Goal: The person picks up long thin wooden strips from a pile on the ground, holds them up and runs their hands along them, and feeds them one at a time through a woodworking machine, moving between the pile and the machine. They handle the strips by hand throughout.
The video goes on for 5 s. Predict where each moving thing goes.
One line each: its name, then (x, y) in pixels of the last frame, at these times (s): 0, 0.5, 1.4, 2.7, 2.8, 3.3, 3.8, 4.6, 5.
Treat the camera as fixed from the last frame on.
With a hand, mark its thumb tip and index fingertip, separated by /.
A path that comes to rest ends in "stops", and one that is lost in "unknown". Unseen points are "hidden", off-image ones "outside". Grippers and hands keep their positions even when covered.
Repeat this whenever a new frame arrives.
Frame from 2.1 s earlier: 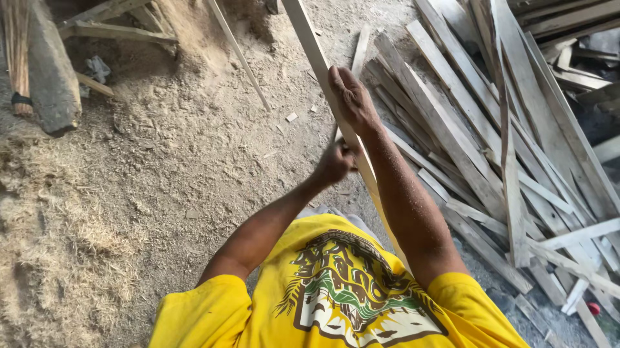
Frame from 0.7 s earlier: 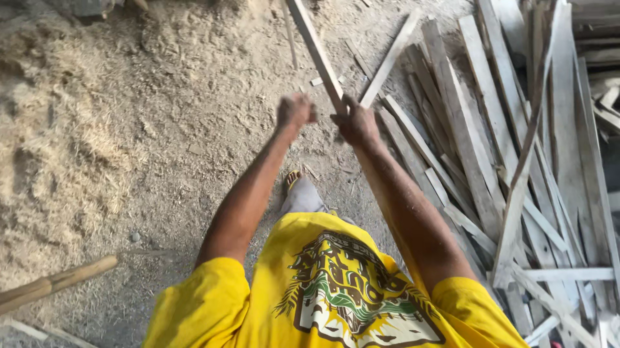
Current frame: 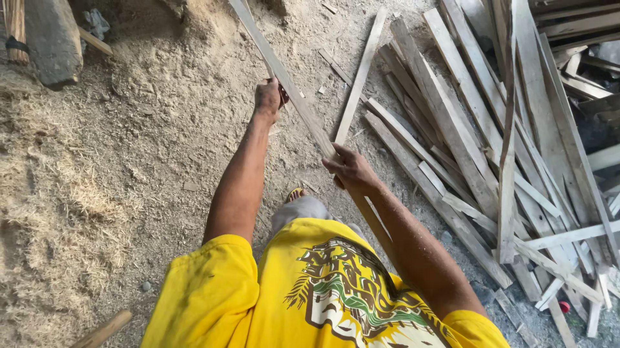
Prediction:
long pale wooden strip: (286, 82) (293, 88) (300, 100) (307, 96) (303, 88) (270, 55) (240, 11) outside outside
left hand: (276, 73)/(284, 83) (299, 117)/(317, 129) (293, 128)/(314, 125) (290, 110)/(310, 107) (283, 103)/(303, 106) (275, 85)/(295, 77) (233, 37)/(251, 38) outside outside
right hand: (324, 162)/(331, 146) (313, 126)/(310, 117) (363, 212)/(349, 189) (401, 197)/(373, 165) (397, 192)/(370, 158) (325, 144)/(324, 109) (276, 82)/(273, 58) (231, 30)/(228, 4) outside/(242, 0)

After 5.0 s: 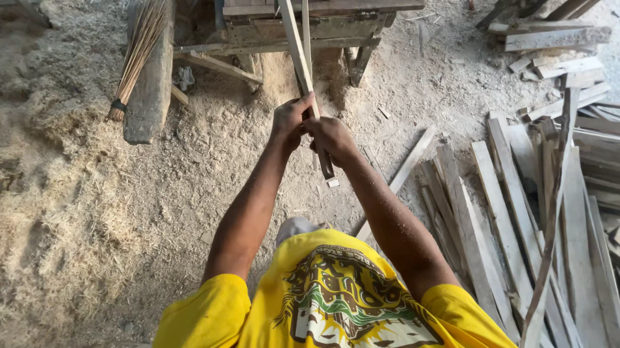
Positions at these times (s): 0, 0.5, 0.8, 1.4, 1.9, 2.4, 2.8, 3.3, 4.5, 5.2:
long pale wooden strip: (296, 53) (284, 28) (278, 5) outside outside stops
thin rough-edged wooden strip: (306, 34) (306, 34) (308, 55) (301, 69) (301, 80) (365, 80) (436, 119) hidden hidden hidden
left hand: (308, 94)/(315, 106) (307, 78)/(291, 85) (288, 73)/(282, 69) (286, 66)/(267, 56) (310, 39)/(290, 31) (385, 44)/(382, 28) (501, 117)/(512, 110) (518, 135)/(516, 137) outside outside
right hand: (311, 121)/(306, 129) (300, 102)/(313, 95) (306, 62)/(315, 61) (295, 9)/outside (295, 1)/(302, 6) (382, 1)/(391, 2) (509, 78)/(520, 64) (541, 116)/(576, 108) outside outside

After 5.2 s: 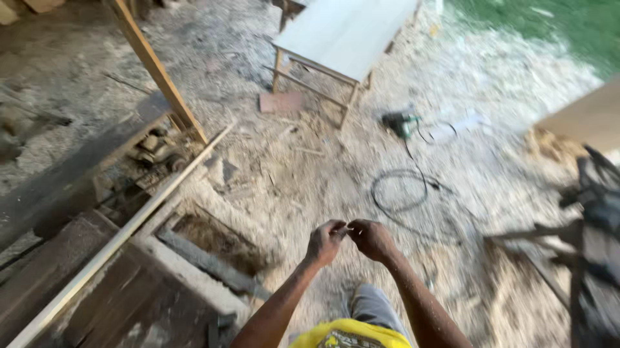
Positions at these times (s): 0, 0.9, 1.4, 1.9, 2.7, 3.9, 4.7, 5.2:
long pale wooden strip: (102, 256) (102, 256) (102, 256) (102, 256) (102, 256) (182, 229) (215, 197) (234, 189)
left hand: (344, 229)/(342, 225) (227, 18)/(219, 16) outside outside outside (235, 117)/(244, 124) (236, 108)/(240, 116) (262, 107)/(262, 112)
right hand: (350, 231)/(349, 225) (236, 28)/(227, 23) outside outside outside (267, 98)/(268, 99) (292, 78)/(282, 87) (293, 86)/(283, 90)

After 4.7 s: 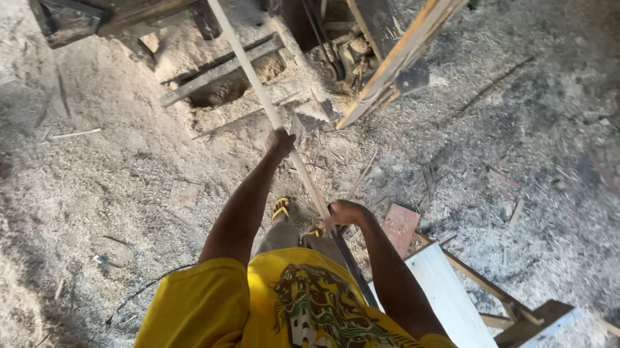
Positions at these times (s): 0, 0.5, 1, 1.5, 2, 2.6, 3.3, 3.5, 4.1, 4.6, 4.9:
long pale wooden strip: (260, 92) (270, 122) (258, 119) (259, 125) (259, 125) (255, 126) (246, 116) (244, 112) (237, 101) (229, 89) (224, 81)
left hand: (302, 130)/(294, 134) (310, 173)/(306, 171) (304, 173)/(296, 172) (307, 180)/(302, 183) (307, 179)/(300, 183) (297, 177)/(293, 178) (301, 184)/(283, 181) (296, 179)/(282, 177) (281, 161)/(272, 162) (273, 149)/(265, 151) (267, 142)/(259, 143)
right hand: (317, 226)/(328, 214) (313, 226)/(321, 212) (316, 236)/(321, 239) (325, 239)/(333, 247) (323, 238)/(330, 244) (312, 236)/(320, 243) (293, 212)/(301, 218) (288, 204)/(297, 210) (278, 192)/(285, 185) (278, 188)/(267, 164) (273, 182)/(261, 157)

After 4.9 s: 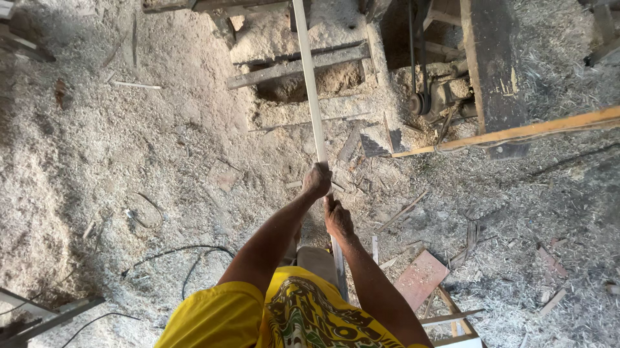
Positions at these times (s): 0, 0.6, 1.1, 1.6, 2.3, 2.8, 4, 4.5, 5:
long pale wooden strip: (312, 95) (309, 76) (305, 53) (304, 45) (302, 37) (302, 29) outside outside outside
left hand: (333, 168)/(324, 165) (331, 152)/(320, 148) (329, 142)/(319, 138) (327, 130)/(315, 125) (319, 118)/(309, 90) (317, 105)/(307, 77) (314, 74)/(302, 49) (311, 62)/(300, 39) (310, 52)/(298, 29)
right hand: (326, 210)/(323, 183) (320, 185)/(325, 174) (320, 178)/(321, 155) (319, 169)/(317, 144) (317, 154)/(315, 132) (312, 130)/(320, 132) (309, 104)/(316, 111) (308, 97)/(308, 83) (305, 78)/(314, 93)

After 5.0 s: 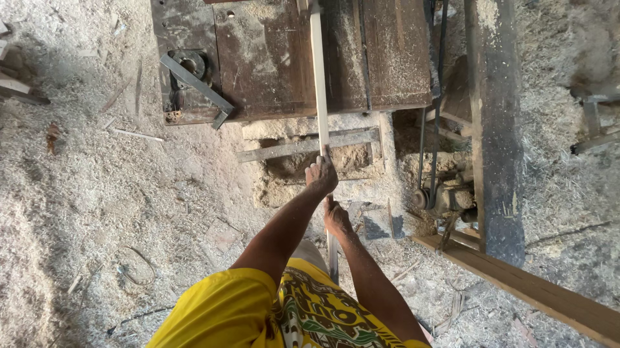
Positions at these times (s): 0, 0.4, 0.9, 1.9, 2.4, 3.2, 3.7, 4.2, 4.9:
long pale wooden strip: (321, 92) (321, 90) (321, 84) (320, 70) (320, 61) (344, 52) stops
left hand: (330, 168)/(320, 143) (330, 161)/(321, 136) (332, 150)/(321, 126) (331, 134)/(320, 111) (329, 124)/(320, 101) (280, 96)/(271, 63) outside outside outside
right hand: (323, 195)/(329, 203) (323, 188)/(329, 195) (321, 180)/(328, 181) (322, 165)/(326, 161) (321, 153)/(326, 157) (305, 113)/(337, 116) outside outside outside

